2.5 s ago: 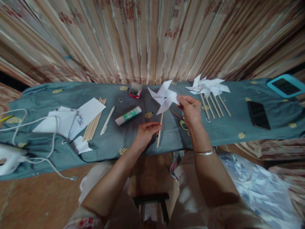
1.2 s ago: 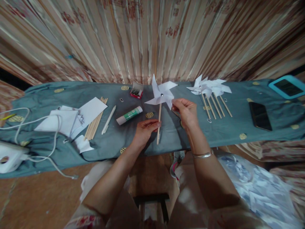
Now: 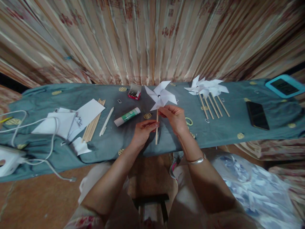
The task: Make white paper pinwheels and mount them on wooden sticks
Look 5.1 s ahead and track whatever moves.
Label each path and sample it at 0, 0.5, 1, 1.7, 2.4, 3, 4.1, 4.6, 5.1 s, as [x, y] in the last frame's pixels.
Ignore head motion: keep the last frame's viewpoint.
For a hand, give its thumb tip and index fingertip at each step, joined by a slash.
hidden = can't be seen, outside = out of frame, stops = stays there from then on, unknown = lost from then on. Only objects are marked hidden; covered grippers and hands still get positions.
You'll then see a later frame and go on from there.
white paper pinwheel on a wooden stick: [159, 99] [157, 99] [163, 102] [162, 101] [160, 100] [159, 100] [164, 103] [163, 101] [161, 100]
right hand: [158, 107]/[160, 115] [169, 103]/[168, 112] [177, 96]/[176, 103] [171, 100]/[174, 107] [167, 103]/[170, 109] [163, 104]/[166, 110] [178, 96]/[179, 103] [175, 99]/[177, 106] [170, 102]/[172, 107]

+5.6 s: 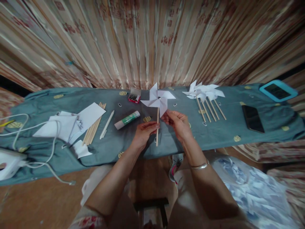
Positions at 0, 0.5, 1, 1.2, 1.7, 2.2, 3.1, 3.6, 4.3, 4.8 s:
white paper pinwheel on a wooden stick: [159, 102] [155, 95] [188, 83] [191, 91] [190, 94] stops
left hand: [162, 125]/[159, 125] [161, 119]/[158, 119] [161, 120]/[160, 118] stops
right hand: [166, 110]/[165, 116] [156, 128]/[157, 131] [190, 108]/[191, 113] [195, 110]/[196, 113] [195, 111]/[197, 113] [195, 111]/[199, 113] [151, 127]/[150, 130] stops

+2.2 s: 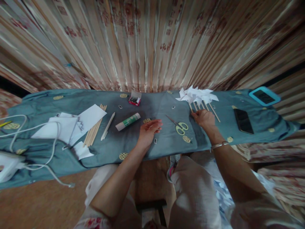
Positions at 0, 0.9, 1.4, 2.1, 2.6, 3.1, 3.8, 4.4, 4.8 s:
square sheet of white paper: hidden hidden hidden [93, 114] [91, 114] [93, 116] [125, 125] [152, 141] [151, 139]
right hand: [192, 114]/[195, 116] [151, 129]/[150, 131] [150, 129]/[149, 130] [150, 129]/[149, 130] [149, 128]/[148, 130] [149, 128]/[148, 129] [155, 127]/[154, 128] [159, 154]/[157, 143] [158, 139]/[157, 141]

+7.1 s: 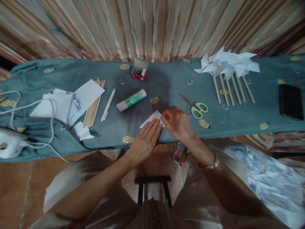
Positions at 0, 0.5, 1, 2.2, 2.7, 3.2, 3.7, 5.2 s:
square sheet of white paper: [155, 119] [157, 119] [158, 121] [167, 119] [165, 129] [159, 127] [157, 123] [159, 125]
left hand: [162, 144]/[162, 126] [160, 144]/[161, 127] [144, 143]/[147, 128] [165, 129]/[166, 126] [159, 137]/[160, 135] [154, 134]/[153, 136] [157, 142]/[167, 132] [159, 148]/[163, 131]
right hand: [162, 116]/[162, 119] [163, 122]/[164, 115] [179, 124]/[175, 116] [181, 125]/[171, 122] [176, 131]/[168, 131] [169, 128]/[167, 130] [168, 126]/[166, 126] [166, 130]/[168, 123]

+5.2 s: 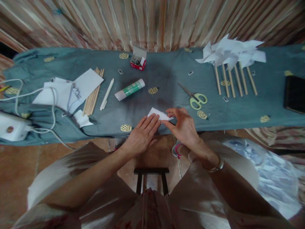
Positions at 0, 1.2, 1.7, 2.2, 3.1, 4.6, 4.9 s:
square sheet of white paper: [157, 115] [155, 118] [154, 118] [157, 116] [153, 119] [161, 105] [165, 101]
right hand: [163, 120]/[165, 113] [164, 120]/[165, 116] [163, 121]/[164, 116] [164, 122]/[164, 117] [159, 126]/[159, 118] [176, 99]/[178, 92] [178, 92]/[178, 90]

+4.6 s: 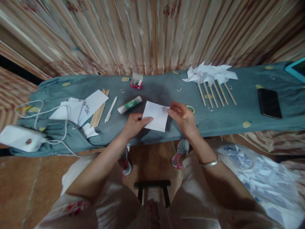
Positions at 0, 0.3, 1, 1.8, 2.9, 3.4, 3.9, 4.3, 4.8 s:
square sheet of white paper: [155, 116] [159, 113] [153, 98] [156, 109] [146, 94] stops
scissors with light green handles: [190, 109] [188, 110] [183, 112] [173, 104] [160, 119] stops
left hand: [154, 119]/[151, 122] [155, 115]/[151, 121] [148, 101]/[141, 109] [153, 110]/[150, 114] [141, 97]/[143, 97] stops
right hand: [167, 112]/[169, 106] [169, 106]/[170, 104] [184, 116]/[183, 111] [162, 107]/[167, 107] [155, 124]/[155, 124] [155, 124]/[155, 123] stops

